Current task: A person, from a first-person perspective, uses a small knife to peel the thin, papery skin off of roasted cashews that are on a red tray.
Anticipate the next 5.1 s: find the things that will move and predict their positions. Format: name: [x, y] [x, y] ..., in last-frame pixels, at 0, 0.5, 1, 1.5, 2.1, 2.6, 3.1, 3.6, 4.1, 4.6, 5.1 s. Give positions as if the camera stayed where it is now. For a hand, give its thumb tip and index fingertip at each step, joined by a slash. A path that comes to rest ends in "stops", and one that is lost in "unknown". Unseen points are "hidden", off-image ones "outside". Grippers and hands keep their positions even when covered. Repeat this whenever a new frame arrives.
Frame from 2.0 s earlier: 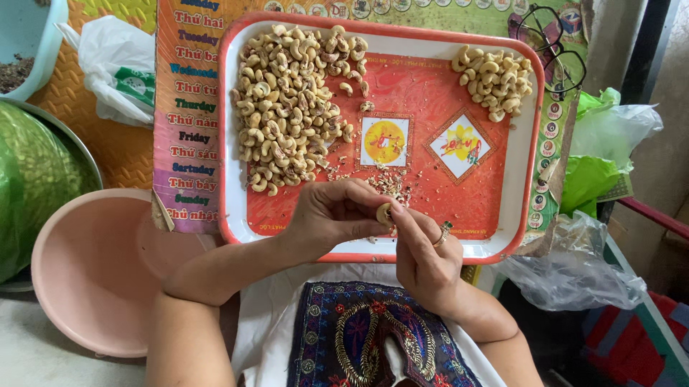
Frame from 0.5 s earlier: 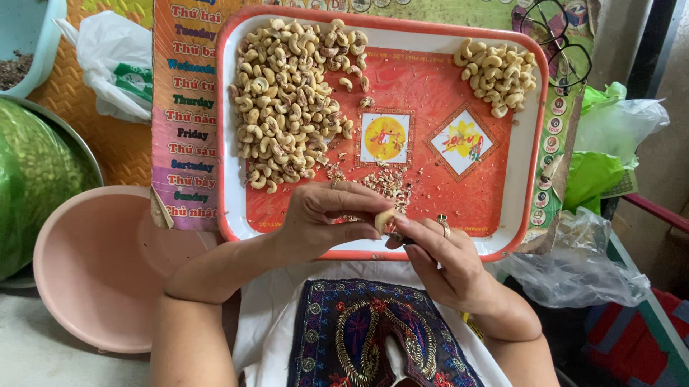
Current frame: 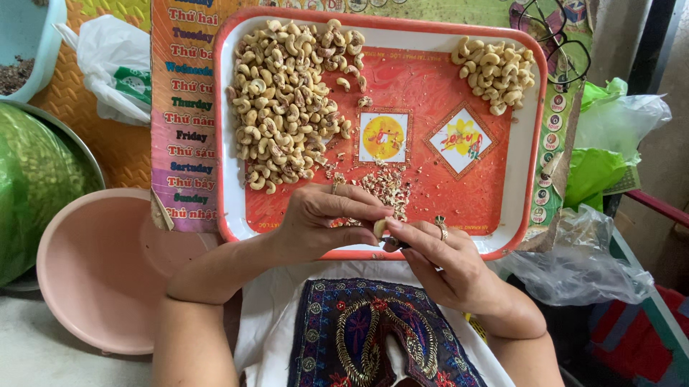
small dark-handled knife: [394, 244] [394, 241] hidden hidden hidden [400, 226] [415, 222] [399, 246] [383, 242] [391, 240] [398, 238]
left hand: [380, 240]/[385, 212] [380, 238]/[385, 211] [381, 233]/[384, 211] [383, 232]/[387, 211] [387, 233]/[388, 209] [391, 235]/[391, 211] [384, 230]/[385, 201] [380, 239]/[390, 211] [380, 240]/[385, 213] [387, 240]/[391, 211] [390, 234]/[394, 202]
right hand: [407, 248]/[387, 221] [402, 242]/[383, 217] [409, 239]/[383, 222] [411, 239]/[383, 221] [403, 232]/[387, 212] [406, 233]/[393, 211] [418, 234]/[410, 205] [399, 254]/[389, 223] [403, 247]/[383, 230] [411, 237]/[398, 219] [411, 242]/[392, 221]

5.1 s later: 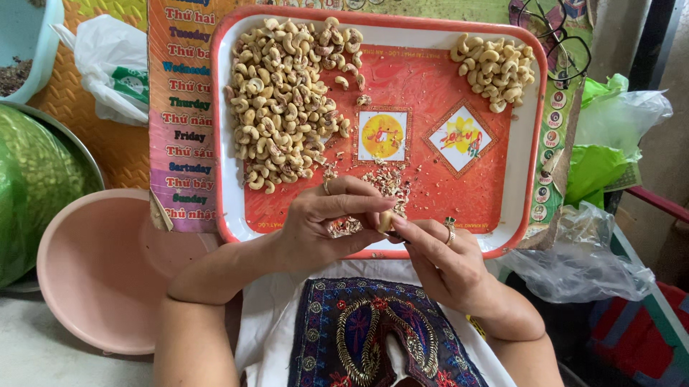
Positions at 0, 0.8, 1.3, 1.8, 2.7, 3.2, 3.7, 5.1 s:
small dark-handled knife: [397, 238] hidden hidden hidden hidden hidden [412, 239] [400, 201]
cashew nut: [385, 219] [385, 217] [385, 219] [387, 220] [389, 223] [390, 234] [393, 237] hidden
left hand: [389, 234]/[393, 202] [387, 234]/[387, 208] [389, 232]/[390, 207] [392, 231]/[394, 207] [395, 236]/[397, 189] [392, 244]/[395, 201] [390, 242]/[392, 214] [384, 215]/[391, 202]
right hand: [410, 242]/[392, 221] [421, 238]/[392, 219] [420, 237]/[391, 220] [417, 236]/[394, 217] [422, 237]/[397, 220] [415, 243]/[394, 223] [423, 247]/[397, 229] [422, 214]/[397, 191]

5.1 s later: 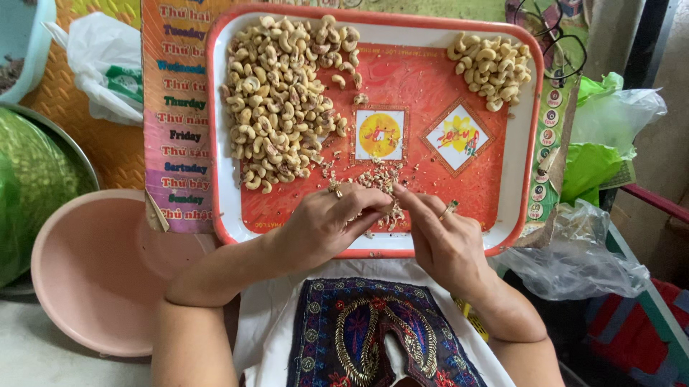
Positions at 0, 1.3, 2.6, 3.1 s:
small dark-handled knife: [397, 200] [399, 212] [399, 226] hidden
left hand: [382, 214]/[389, 201] [309, 70]/[320, 74] [388, 223]/[391, 204] [389, 228]/[392, 210]
right hand: [419, 213]/[395, 189] [401, 226]/[394, 191] [410, 233]/[393, 208] [414, 233]/[394, 213]

